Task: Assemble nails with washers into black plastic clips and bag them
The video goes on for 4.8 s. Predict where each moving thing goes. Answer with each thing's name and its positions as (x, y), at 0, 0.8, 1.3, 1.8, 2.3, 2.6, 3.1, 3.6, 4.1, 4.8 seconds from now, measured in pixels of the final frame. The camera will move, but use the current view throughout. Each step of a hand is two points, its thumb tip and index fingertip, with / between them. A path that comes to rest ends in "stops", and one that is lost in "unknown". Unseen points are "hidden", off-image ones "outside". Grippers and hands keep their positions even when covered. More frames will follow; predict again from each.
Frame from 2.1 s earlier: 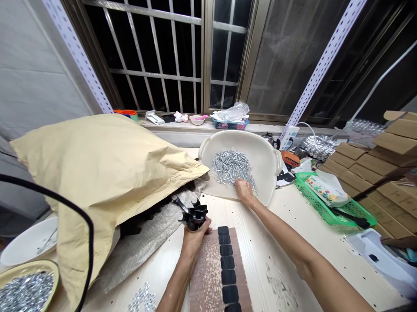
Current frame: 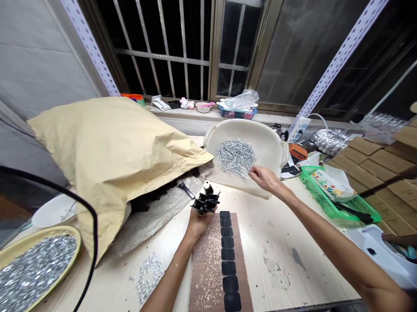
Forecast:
bunch of black plastic clips: (205, 202) (205, 202) (200, 198) (196, 198) (201, 198) (199, 201) (205, 203) (203, 200) (195, 196) (190, 194)
left hand: (216, 208)/(214, 204) (211, 208)/(211, 206) (206, 205)/(205, 206) (204, 205)/(204, 203) (205, 207)/(205, 202) (205, 207)/(205, 198) (208, 207)/(207, 199) (205, 206)/(205, 205) (204, 203)/(203, 201) (199, 202)/(197, 202)
right hand: (252, 174)/(250, 177) (241, 173)/(242, 175) (253, 177)/(252, 180) (247, 177)/(246, 177) (207, 181)/(210, 165) (201, 194)/(199, 188) (205, 196)/(202, 191) (249, 175)/(248, 179) (214, 186)/(212, 172) (221, 173)/(220, 170)

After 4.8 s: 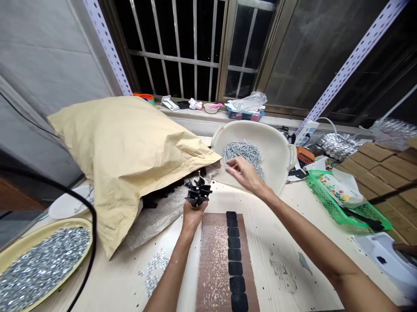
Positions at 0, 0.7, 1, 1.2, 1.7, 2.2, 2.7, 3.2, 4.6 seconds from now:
bunch of black plastic clips: (198, 192) (199, 192) (208, 191) (224, 196) (250, 218) (257, 233) (260, 209) (284, 206) (265, 193)
silver nail: hidden hidden (244, 174) (233, 194) hidden hidden hidden hidden hidden
left hand: (206, 201)/(205, 201) (207, 201)/(206, 200) (216, 201)/(214, 202) (230, 210)/(228, 209) (253, 234)/(248, 231) (281, 255)/(268, 236) (260, 219)/(255, 205) (274, 225)/(273, 210) (264, 201)/(258, 193)
right hand: (229, 173)/(229, 170) (263, 184)/(260, 183) (253, 173)/(248, 173) (239, 189)/(238, 190) (265, 220)/(264, 219) (287, 242)/(267, 200) (263, 209)/(251, 192) (269, 204)/(265, 191) (267, 197)/(263, 180)

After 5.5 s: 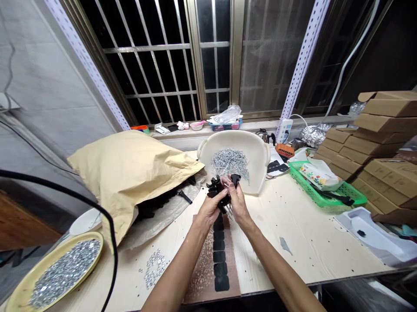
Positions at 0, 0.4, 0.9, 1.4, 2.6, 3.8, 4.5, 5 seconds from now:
bunch of black plastic clips: (220, 190) (220, 183) (219, 197) (217, 200) stops
black plastic clip with nail: hidden hidden hidden hidden (192, 290) (220, 269) (228, 270) (231, 264)
left hand: (229, 191)/(228, 186) (226, 193)/(224, 188) (220, 204)/(218, 190) (235, 232)/(245, 215) (141, 274)/(145, 273) (175, 259)/(181, 253) (183, 259)/(188, 255) (187, 256)/(191, 255)
right hand: (231, 185)/(225, 177) (230, 184)/(220, 184) (231, 193)/(235, 188) unknown

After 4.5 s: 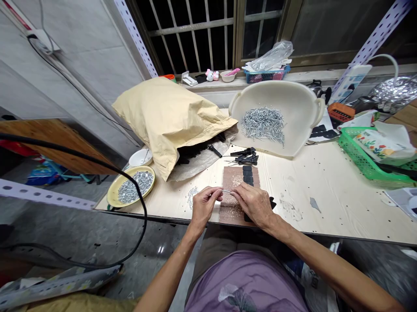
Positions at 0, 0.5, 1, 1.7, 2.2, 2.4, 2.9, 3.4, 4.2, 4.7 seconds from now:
black plastic clip with nail: (267, 203) (268, 200) (265, 205) (282, 171) (282, 172) (280, 176) (281, 179) (303, 187) (298, 188) (298, 188)
left hand: (221, 191)/(223, 189) (223, 190)/(225, 191) (226, 190)/(227, 192) (235, 189)/(233, 180) (235, 189)/(233, 179) (236, 189)/(234, 180) (237, 190)/(235, 180) (235, 190)/(235, 182) (201, 198)/(202, 198) (204, 190)/(205, 194)
right hand: (232, 193)/(234, 194) (234, 193)/(235, 194) (235, 193)/(235, 196) (258, 168)/(257, 168) (259, 177)/(256, 182) (257, 180)/(255, 185) (256, 179)/(255, 182) (269, 178)/(268, 179) (239, 161)/(235, 158) (229, 188)/(224, 185)

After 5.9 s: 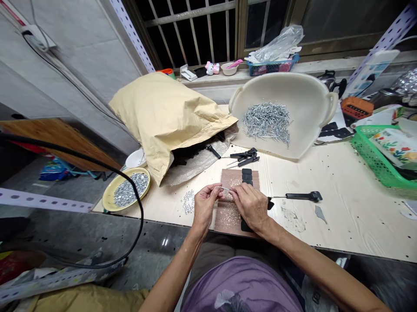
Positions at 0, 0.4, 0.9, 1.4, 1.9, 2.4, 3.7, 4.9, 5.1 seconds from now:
black plastic clip with nail: (266, 203) (267, 204) (276, 202) (276, 203) (277, 196) (276, 207) (282, 205) (284, 200) (284, 205)
left hand: (220, 188)/(221, 184) (224, 187)/(224, 184) (231, 188)/(232, 186) (233, 187)/(233, 192) (234, 186)/(232, 194) (234, 188)/(233, 194) (240, 187)/(240, 191) stops
right hand: (233, 193)/(233, 192) (235, 191)/(234, 192) (241, 191)/(242, 192) (242, 192)/(242, 194) (244, 191)/(244, 194) (242, 192)/(243, 197) (247, 192)/(247, 194) stops

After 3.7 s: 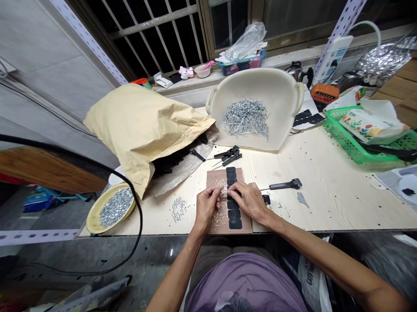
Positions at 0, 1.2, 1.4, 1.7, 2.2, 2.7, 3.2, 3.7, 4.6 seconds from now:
black plastic clip with nail: (263, 198) (264, 194) (264, 199) (265, 198) (265, 199) (269, 195) (269, 195) (276, 180) (267, 167)
left hand: (221, 188)/(223, 192) (223, 190)/(224, 195) (223, 191)/(225, 193) (223, 190)/(223, 197) (223, 189)/(224, 196) (226, 191)/(223, 200) (227, 190)/(226, 199) (223, 183)/(227, 188) (218, 184)/(219, 178)
right hand: (229, 192)/(230, 194) (231, 191)/(231, 192) (232, 192)/(232, 193) (232, 193)/(231, 193) (232, 192)/(232, 193) (235, 194)/(235, 194) (235, 191)/(236, 193) (244, 176)/(245, 178) (239, 177)/(242, 179)

